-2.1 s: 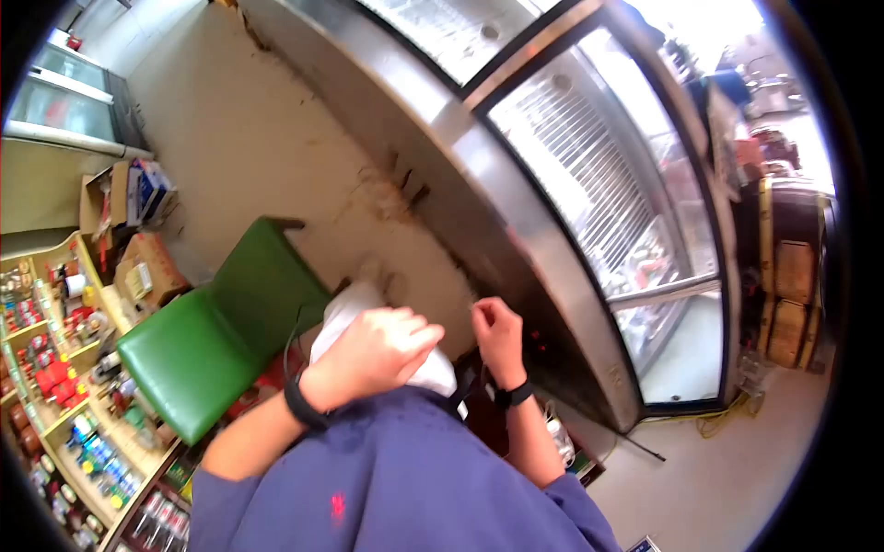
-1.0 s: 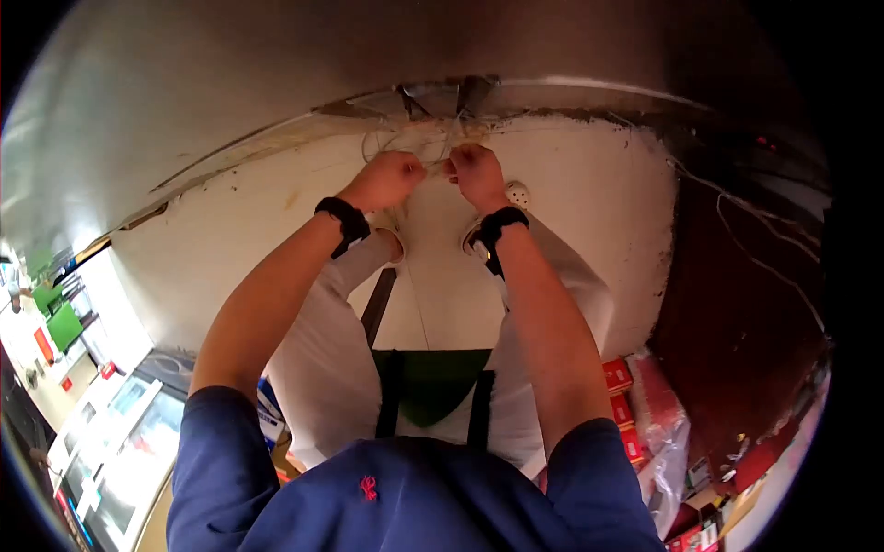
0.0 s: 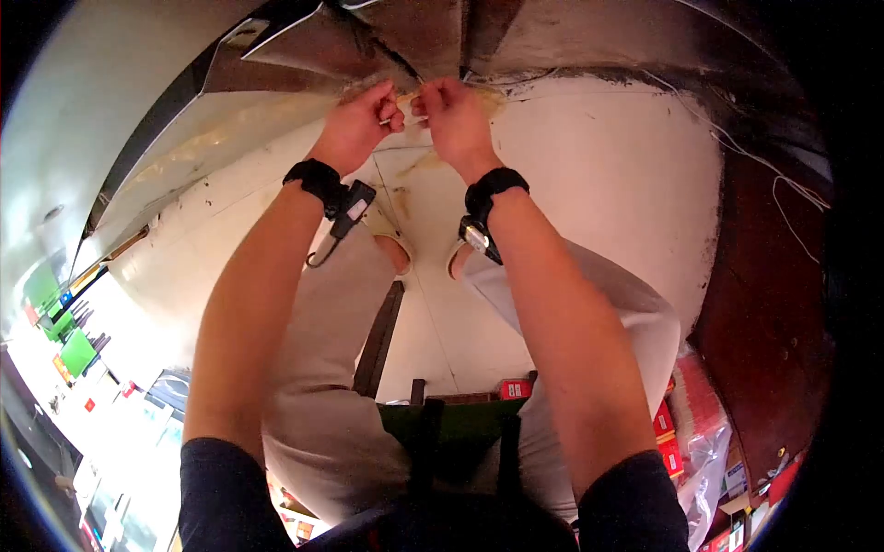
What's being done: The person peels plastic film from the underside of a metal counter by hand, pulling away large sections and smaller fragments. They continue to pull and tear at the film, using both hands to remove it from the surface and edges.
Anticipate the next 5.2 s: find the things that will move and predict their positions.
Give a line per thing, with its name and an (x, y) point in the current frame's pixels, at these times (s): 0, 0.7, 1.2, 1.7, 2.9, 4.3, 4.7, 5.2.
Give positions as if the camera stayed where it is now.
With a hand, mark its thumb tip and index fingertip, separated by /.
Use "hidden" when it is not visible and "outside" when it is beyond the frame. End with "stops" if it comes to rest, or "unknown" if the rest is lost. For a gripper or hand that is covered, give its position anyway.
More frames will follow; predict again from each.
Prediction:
left hand: (387, 84)/(388, 101) (385, 88)/(386, 109) (388, 90)/(385, 107) (381, 92)/(373, 113) (366, 86)/(370, 107) (369, 92)/(370, 114) (371, 94)/(370, 116) (376, 99)/(383, 115)
right hand: (422, 89)/(420, 98) (402, 75)/(412, 83) (399, 80)/(402, 88) (396, 90)/(398, 100) (405, 74)/(407, 77) (405, 75)/(394, 83) (402, 77)/(394, 87) (395, 71)/(393, 89)

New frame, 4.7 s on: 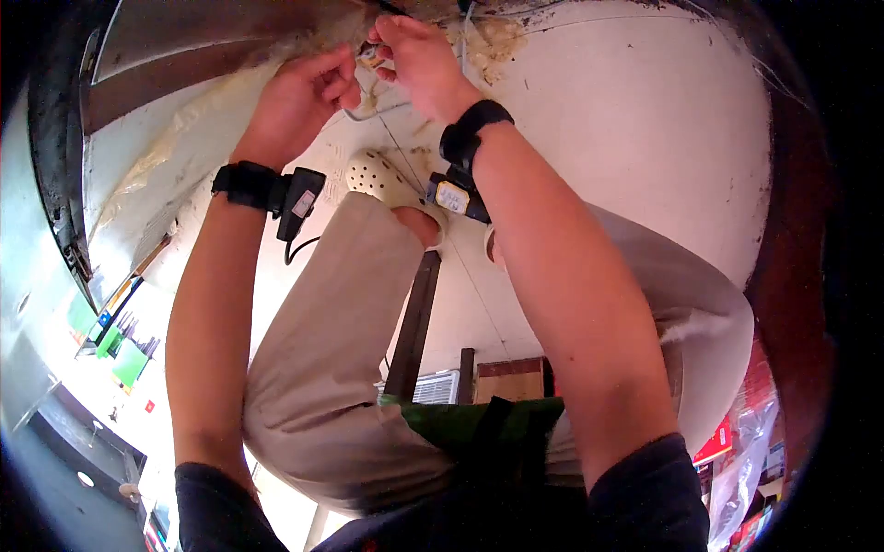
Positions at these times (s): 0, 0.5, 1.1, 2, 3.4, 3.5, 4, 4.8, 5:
large clear plastic film: (200, 110) (200, 110) (200, 110) (200, 110) (200, 110) (202, 114) (209, 131) (214, 92) (217, 89)
left hand: (338, 50)/(343, 78) (344, 55)/(360, 73) (348, 53)/(370, 74) (374, 41)/(374, 68) (333, 71)/(335, 65) (327, 68)/(330, 67) (321, 89)/(330, 89) (336, 76)/(340, 67) (335, 83)/(341, 73)
right hand: (378, 20)/(371, 35) (365, 15)/(368, 38) (379, 19)/(367, 33) (397, 40)/(391, 55) (324, 77)/(336, 77) (299, 89)/(313, 83) (274, 89)/(302, 79) stops

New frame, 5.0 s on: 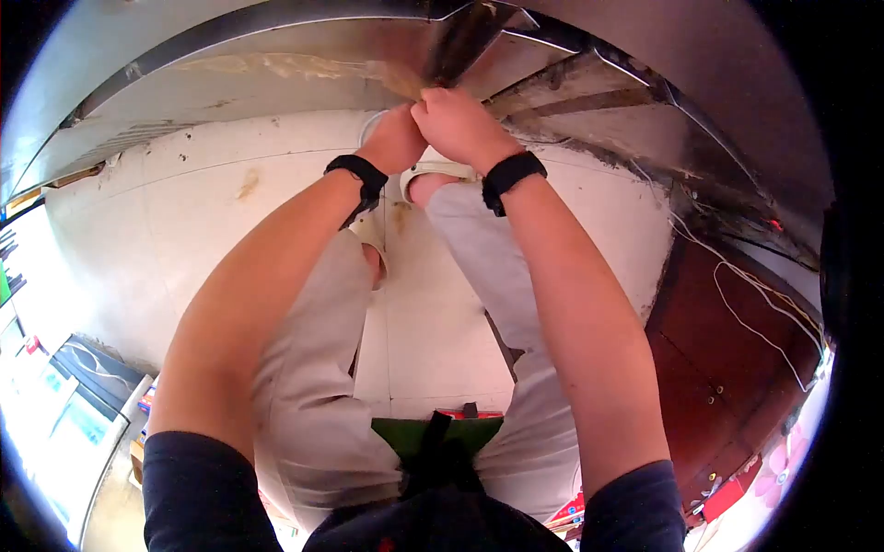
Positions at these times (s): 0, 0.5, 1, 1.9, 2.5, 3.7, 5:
large clear plastic film: (373, 72) (371, 72) (382, 75) (381, 76) (382, 81) (371, 93) (349, 89)
left hand: (422, 133)/(428, 129) (427, 136)/(431, 137) (434, 142)/(436, 143) (428, 144)/(428, 152) (421, 75)/(417, 105) (384, 121)/(384, 138) (342, 80)/(348, 107)
right hand: (418, 108)/(428, 114) (423, 112)/(428, 124) (428, 124)/(429, 132) (423, 126)/(432, 138) (435, 130)/(443, 136) (421, 125)/(429, 125) (400, 88)/(379, 111)

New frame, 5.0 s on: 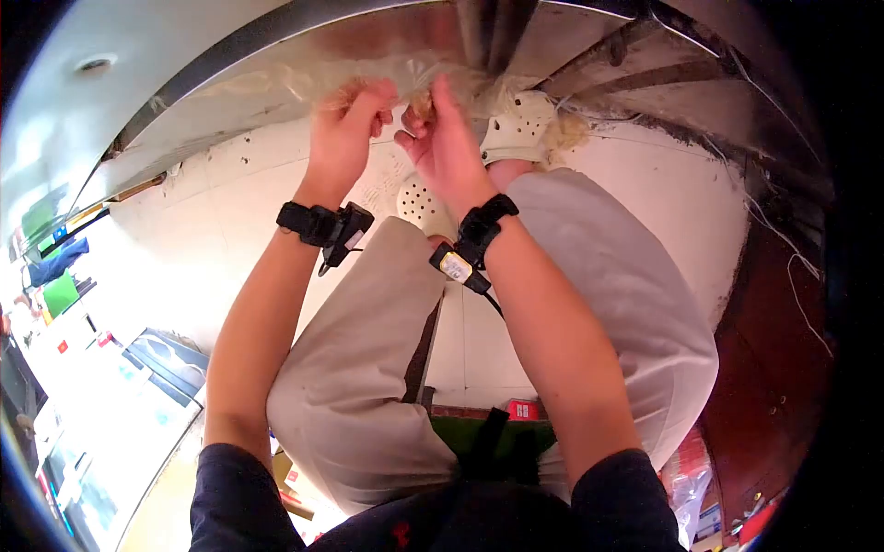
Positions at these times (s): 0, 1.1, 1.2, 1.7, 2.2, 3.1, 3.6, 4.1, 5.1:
large clear plastic film: (394, 83) (390, 100) (389, 102) (359, 117) (333, 117) (290, 111) (286, 127) (277, 164) (265, 184)
left hand: (378, 78)/(391, 105) (347, 118)/(347, 156) (341, 129)/(341, 165) (340, 163)/(345, 203) (333, 172)/(339, 210) (263, 102)/(273, 126) (260, 145)/(269, 166) (257, 200)/(264, 217) (275, 220)/(279, 240)
right hand: (445, 77)/(426, 104) (442, 107)/(439, 133) (443, 106)/(441, 133) (380, 127)/(372, 177) (362, 111)/(354, 161) (319, 90)/(324, 133) (306, 134)/(316, 171) (289, 189)/(314, 216) (262, 104)/(263, 149)

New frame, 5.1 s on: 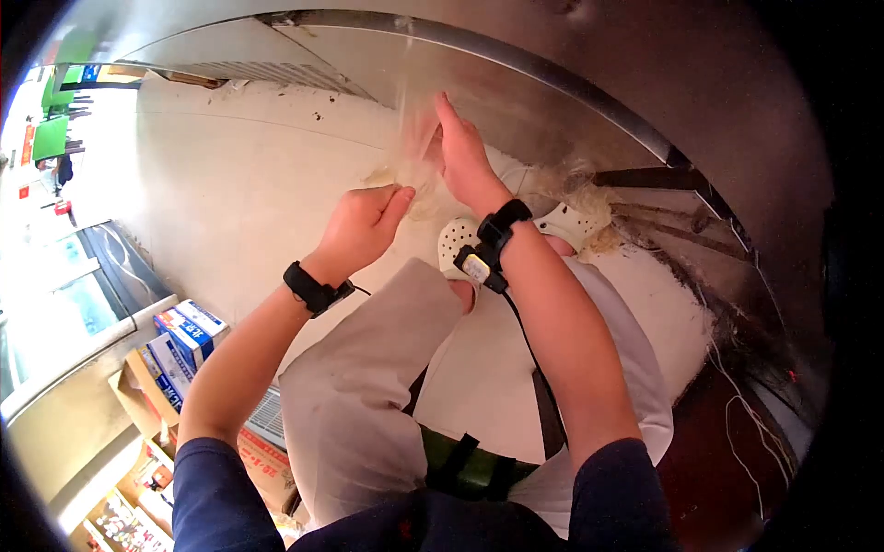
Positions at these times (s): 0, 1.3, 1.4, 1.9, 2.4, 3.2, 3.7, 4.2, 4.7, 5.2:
large clear plastic film: (412, 159) (381, 119) (362, 140) (324, 198) (429, 247) (588, 206) (578, 204) (520, 264) (507, 270) (507, 279)
steel cabinet door: (497, 103) (497, 103) (497, 103) (497, 103) (497, 103) (497, 103) (497, 103) (481, 146) (480, 162) (476, 167)
small clear plastic film scrap: hidden hidden hidden (432, 60) (409, 21) (386, 25) (383, 23) (364, 47) (339, 56) (352, 67)
left hand: (407, 196)/(391, 215) (379, 102)/(368, 111) (351, 126)/(348, 136) (293, 188)/(306, 199) (416, 25)/(385, 38) (406, 19)/(389, 42) (406, 19)/(375, 41) (373, 43)/(353, 54) (343, 50)/(316, 58) (377, 42)/(359, 82)
right hand: (452, 93)/(422, 128) (364, 142)/(357, 152) (343, 173)/(338, 183) (334, 189)/(349, 206) (443, 255)/(467, 287) (622, 214)/(624, 207) (630, 201)/(629, 197) (555, 293)/(560, 284) (543, 302)/(549, 291) (536, 312)/(549, 298)

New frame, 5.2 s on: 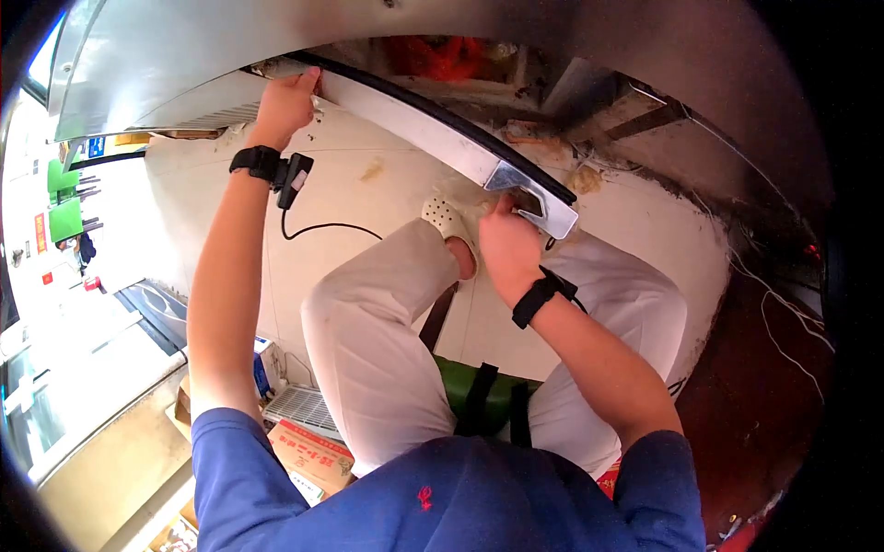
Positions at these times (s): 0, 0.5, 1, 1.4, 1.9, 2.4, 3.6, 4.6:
large clear plastic film: (467, 204) (481, 185) (478, 172) (478, 171) (480, 171) (472, 175) (490, 155) (488, 152)
steel cabinet door: (428, 134) (435, 118) (435, 114) (431, 114) (432, 110) (423, 108) (436, 99) (425, 88)
small clear plastic film scrap: (315, 90) (313, 86) (300, 86) (291, 98) (151, 208) hidden hidden hidden
left hand: (319, 69)/(318, 97) (306, 78)/(298, 95) (288, 92)/(276, 114) (279, 99)/(268, 121) (151, 204)/(154, 224) (320, 76)/(317, 107) (229, 152)/(228, 179) (308, 85)/(312, 107)
right hand: (500, 224)/(508, 211) (519, 195)/(522, 193) (521, 192)/(524, 189) (519, 188)/(519, 179) (514, 180)/(516, 184) (514, 182)/(517, 187) (529, 147)/(534, 150) (524, 140)/(535, 146)

